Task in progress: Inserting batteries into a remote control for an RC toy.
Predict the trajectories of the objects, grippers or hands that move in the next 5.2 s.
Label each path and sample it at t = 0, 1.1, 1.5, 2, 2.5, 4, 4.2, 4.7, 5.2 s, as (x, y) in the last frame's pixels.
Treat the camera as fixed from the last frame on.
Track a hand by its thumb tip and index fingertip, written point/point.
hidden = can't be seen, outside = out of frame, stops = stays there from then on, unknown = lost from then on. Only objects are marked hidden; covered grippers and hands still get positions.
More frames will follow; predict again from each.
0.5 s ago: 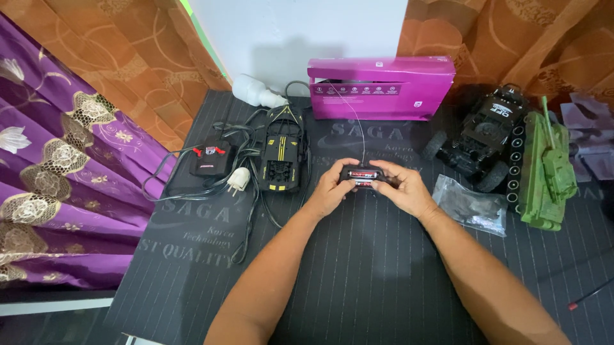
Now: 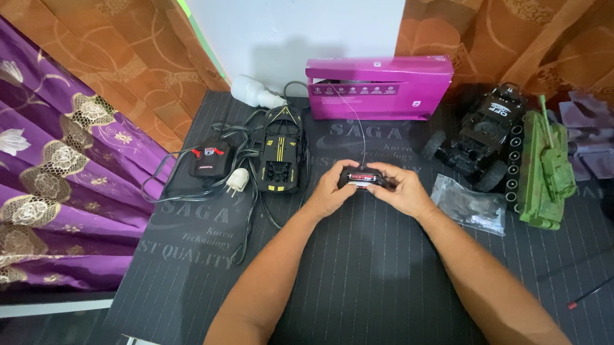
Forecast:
left hand: (354, 187)/(357, 165) (352, 183)/(357, 165) (351, 180)/(355, 162) (350, 182)/(355, 162) (350, 178)/(356, 165) (355, 184)/(357, 165) (357, 182)/(357, 165) (353, 175)/(355, 166) (351, 175)/(356, 164)

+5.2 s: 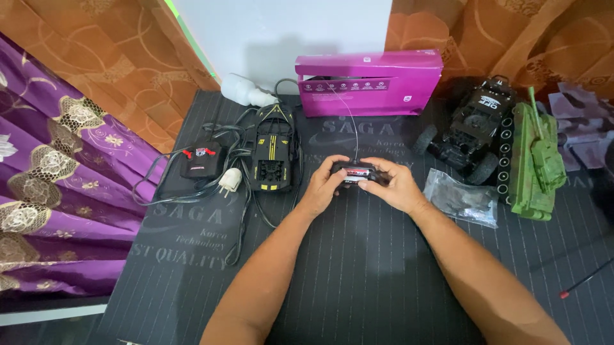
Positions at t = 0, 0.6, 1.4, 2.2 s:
left hand: (344, 172)/(349, 161) (350, 183)/(353, 167) (343, 174)/(352, 166) (351, 179)/(354, 167)
right hand: (361, 185)/(360, 162) (370, 181)/(366, 163) (371, 171)/(365, 166) (367, 180)/(363, 167)

